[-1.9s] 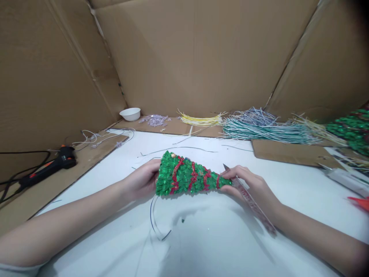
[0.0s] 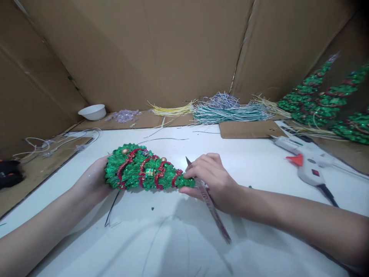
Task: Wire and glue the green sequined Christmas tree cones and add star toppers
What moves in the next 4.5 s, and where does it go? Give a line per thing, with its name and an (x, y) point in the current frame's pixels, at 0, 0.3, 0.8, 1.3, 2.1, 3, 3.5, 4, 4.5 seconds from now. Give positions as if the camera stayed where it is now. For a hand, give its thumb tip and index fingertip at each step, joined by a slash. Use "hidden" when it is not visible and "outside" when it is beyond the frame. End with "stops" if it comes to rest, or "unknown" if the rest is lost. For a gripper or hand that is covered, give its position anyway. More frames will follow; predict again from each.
green sequined Christmas tree cone: (145, 171) (144, 171) (144, 172) (146, 171) (150, 165) (148, 160) stops
craft knife with wrapped handle: (208, 199) (208, 199) (207, 199) (207, 194) (213, 175) (228, 180) (239, 164) (228, 189) (229, 188)
green and white wire: hidden hidden hidden hidden (32, 140) (91, 167) (176, 191) (183, 207) (165, 201)
left hand: (131, 163)/(141, 153) (130, 164)/(139, 155) (132, 161)/(141, 153) (123, 151)/(127, 152) (12, 124)/(18, 136) (73, 152)/(94, 171) (160, 209)/(184, 206) (177, 174)/(180, 174) (170, 168)/(167, 180)
right hand: (180, 191)/(187, 181) (180, 191)/(187, 181) (180, 191)/(188, 181) (182, 186)/(188, 179) (185, 169)/(190, 160) (186, 169)/(183, 164) (190, 156)/(194, 170) (181, 182)/(185, 195) (185, 176)/(192, 188)

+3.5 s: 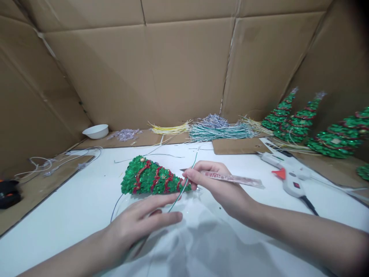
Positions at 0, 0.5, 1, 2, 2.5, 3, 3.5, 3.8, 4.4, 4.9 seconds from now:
craft knife with wrapped handle: (223, 177) (217, 199) (219, 198) (227, 183) (222, 192) (216, 193) (212, 208) (212, 211) (215, 211) (215, 214)
green and white wire: (175, 202) (181, 217) (165, 213) (151, 203) (154, 205) (156, 201) (161, 200) stops
left hand: (160, 220)/(182, 216) (175, 187)/(178, 188) (170, 183)/(167, 194) (162, 184)/(160, 192) (167, 183)/(170, 186) (165, 191)/(164, 191) (164, 195)/(166, 195) stops
right hand: (186, 172)/(189, 184) (179, 195)/(182, 206) (182, 190)/(189, 200) (197, 172)/(204, 179) (192, 175)/(199, 182) (192, 176)/(188, 171) (188, 199)/(189, 200) stops

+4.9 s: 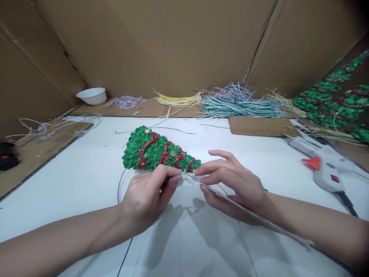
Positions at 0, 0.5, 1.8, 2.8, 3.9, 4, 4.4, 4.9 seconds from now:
craft knife with wrapped handle: (245, 209) (241, 210) (249, 199) (254, 210) (250, 202) (251, 202) (252, 205) (261, 202)
right hand: (204, 187)/(205, 188) (203, 188)/(201, 192) (208, 186)/(210, 194) (209, 191)/(208, 194) (202, 188)/(198, 190) (201, 188)/(198, 191) (202, 194)/(201, 200) (208, 188)/(207, 188)

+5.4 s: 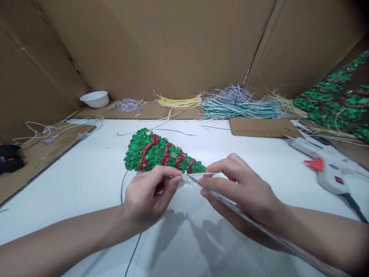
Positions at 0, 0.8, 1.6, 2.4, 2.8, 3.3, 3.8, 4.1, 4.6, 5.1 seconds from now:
craft knife with wrapped handle: (254, 224) (245, 227) (234, 206) (221, 138) (221, 158) stops
green and white wire: (170, 182) (172, 184) (171, 180) (171, 183) (172, 177) (183, 191) (185, 191) stops
left hand: (176, 177)/(178, 177) (179, 178)/(180, 178) (173, 174)/(175, 173) (176, 177)/(176, 179) (177, 172)/(175, 176) (188, 185)/(189, 188) (190, 189)/(192, 192) (192, 186)/(192, 188) (191, 186)/(192, 189) (193, 188)/(194, 192)
right hand: (211, 191)/(203, 192) (212, 192)/(207, 202) (203, 201)/(206, 209) (226, 150)/(227, 154) (210, 167)/(214, 180) (198, 185)/(197, 181) (197, 186)/(199, 185) (196, 181)/(201, 182) (197, 184)/(201, 190) (200, 191)/(204, 197)

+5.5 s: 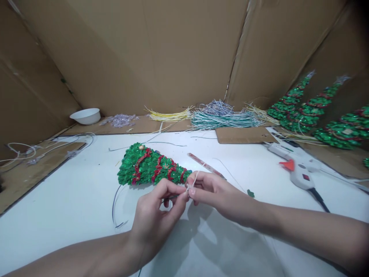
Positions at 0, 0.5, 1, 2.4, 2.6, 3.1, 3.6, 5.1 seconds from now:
green and white wire: (179, 196) (181, 198) (176, 201) (185, 199) (184, 199) (185, 199) (185, 201) (174, 199)
left hand: (183, 193)/(184, 196) (186, 194)/(187, 200) (185, 192)/(191, 193) (188, 188)/(187, 198) (188, 188)/(187, 197) (186, 190)/(184, 196) (189, 188)/(187, 199) (186, 185)/(184, 193)
right hand: (183, 192)/(192, 193) (186, 192)/(192, 192) (187, 196)/(193, 194) (186, 200)/(195, 197) (185, 199)/(195, 196) (187, 197)/(192, 192) (185, 200)/(193, 200) (197, 187)/(199, 188)

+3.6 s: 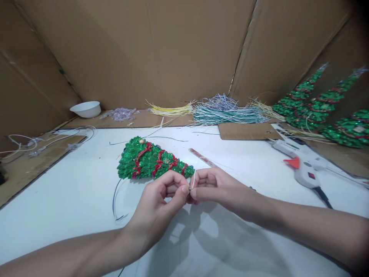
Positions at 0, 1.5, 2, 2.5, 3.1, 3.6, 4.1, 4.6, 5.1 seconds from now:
green and white wire: (186, 197) (174, 194) (181, 193) (187, 199) (193, 209) (191, 212) (186, 215) (185, 218) (172, 215)
left hand: (190, 184)/(188, 195) (187, 181)/(185, 189) (184, 180)/(183, 189) (186, 190)/(187, 195) (184, 193)/(189, 200) (181, 192)/(186, 198) (182, 192)/(187, 195) (186, 193)/(187, 197) (179, 185)/(177, 192)
right hand: (186, 196)/(194, 196) (198, 183)/(200, 184) (188, 191)/(187, 188) (191, 195)/(194, 194) (197, 202)/(204, 198) (197, 203)/(201, 203) (195, 198)/(199, 200) (195, 197)/(199, 201) (199, 195)/(204, 196)

